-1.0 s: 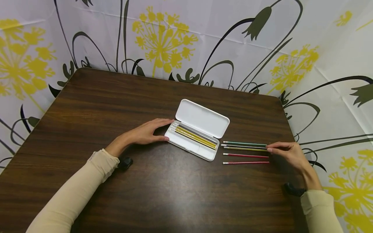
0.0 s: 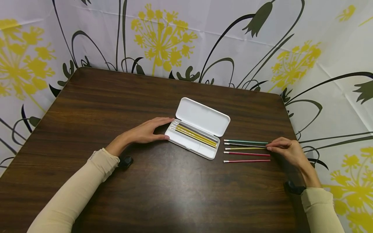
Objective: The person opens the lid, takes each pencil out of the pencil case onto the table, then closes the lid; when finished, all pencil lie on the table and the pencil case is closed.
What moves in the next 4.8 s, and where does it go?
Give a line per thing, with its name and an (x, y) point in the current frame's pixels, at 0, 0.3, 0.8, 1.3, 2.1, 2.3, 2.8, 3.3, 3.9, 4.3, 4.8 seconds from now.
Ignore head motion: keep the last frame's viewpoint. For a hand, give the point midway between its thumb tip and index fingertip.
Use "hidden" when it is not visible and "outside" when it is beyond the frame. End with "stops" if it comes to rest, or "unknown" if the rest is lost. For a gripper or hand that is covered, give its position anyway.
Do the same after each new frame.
gold pencil: (196, 134) (196, 134) (196, 134) (196, 134) (196, 134) (196, 134) (195, 134) (194, 134) (199, 135) (231, 138) (245, 138)
right hand: (260, 147) (260, 146) (259, 144) (253, 135) (205, 141) (204, 142) (206, 143) (205, 140) (219, 142) (246, 141) (259, 137)

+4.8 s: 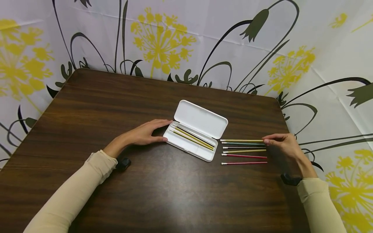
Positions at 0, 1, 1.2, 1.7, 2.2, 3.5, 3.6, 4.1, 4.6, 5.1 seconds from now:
silver pencil: (195, 136) (195, 136) (195, 136) (195, 136) (195, 136) (194, 134) (197, 136) (236, 141) (249, 150) (246, 150)
right hand: (256, 139) (252, 138) (249, 134) (214, 141) (203, 145) (209, 142) (212, 143) (252, 145) (264, 150) (259, 149)

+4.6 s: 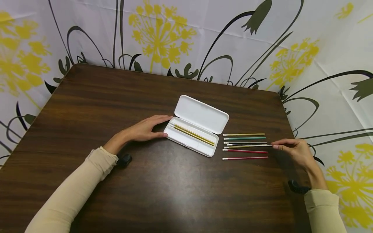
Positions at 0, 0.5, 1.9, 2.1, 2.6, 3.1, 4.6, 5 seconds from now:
silver pencil: (250, 145) (248, 145) (243, 142) stops
gold pencil: (193, 136) (193, 136) (193, 136) (193, 136) (193, 136) (193, 135) (234, 139) (247, 149)
right hand: (265, 144) (259, 143) (245, 136) (227, 138) (201, 141) (201, 141) (250, 144) (261, 148)

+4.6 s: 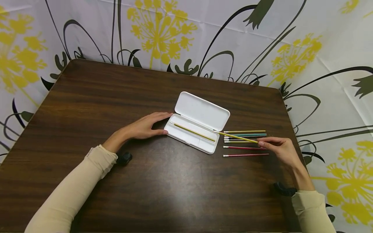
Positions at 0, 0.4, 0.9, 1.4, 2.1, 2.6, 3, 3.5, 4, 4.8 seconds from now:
gold pencil: (236, 137) (248, 146) (247, 145) (247, 144) (251, 145) stops
gold pencil: (193, 131) (193, 131) (193, 131) (193, 131) (193, 131) (193, 131) (194, 132) (193, 130) (196, 130) (233, 140)
right hand: (251, 141) (262, 144) (258, 144) (258, 143) (223, 138) (202, 137) (202, 139) (203, 137) (209, 135) (248, 144)

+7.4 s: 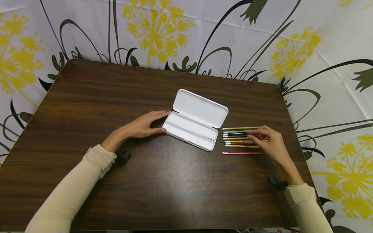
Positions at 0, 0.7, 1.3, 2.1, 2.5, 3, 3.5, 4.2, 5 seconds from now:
silver pencil: (192, 130) (192, 130) (191, 128) (191, 125) (199, 127) (234, 142) (246, 146) (248, 148) (251, 148)
right hand: (240, 135) (203, 136) (201, 135) (206, 131) (217, 133) (251, 143) (262, 147) (262, 146) (258, 138)

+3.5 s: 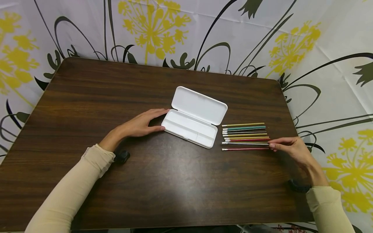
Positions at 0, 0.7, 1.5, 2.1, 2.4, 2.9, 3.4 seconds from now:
white pencil case with hinged lid: (195, 117) (195, 117) (195, 117) (195, 117) (195, 117) (190, 126) (190, 127)
right hand: (262, 143) (261, 142) (258, 135) (218, 111) (217, 112) (207, 133) (206, 135)

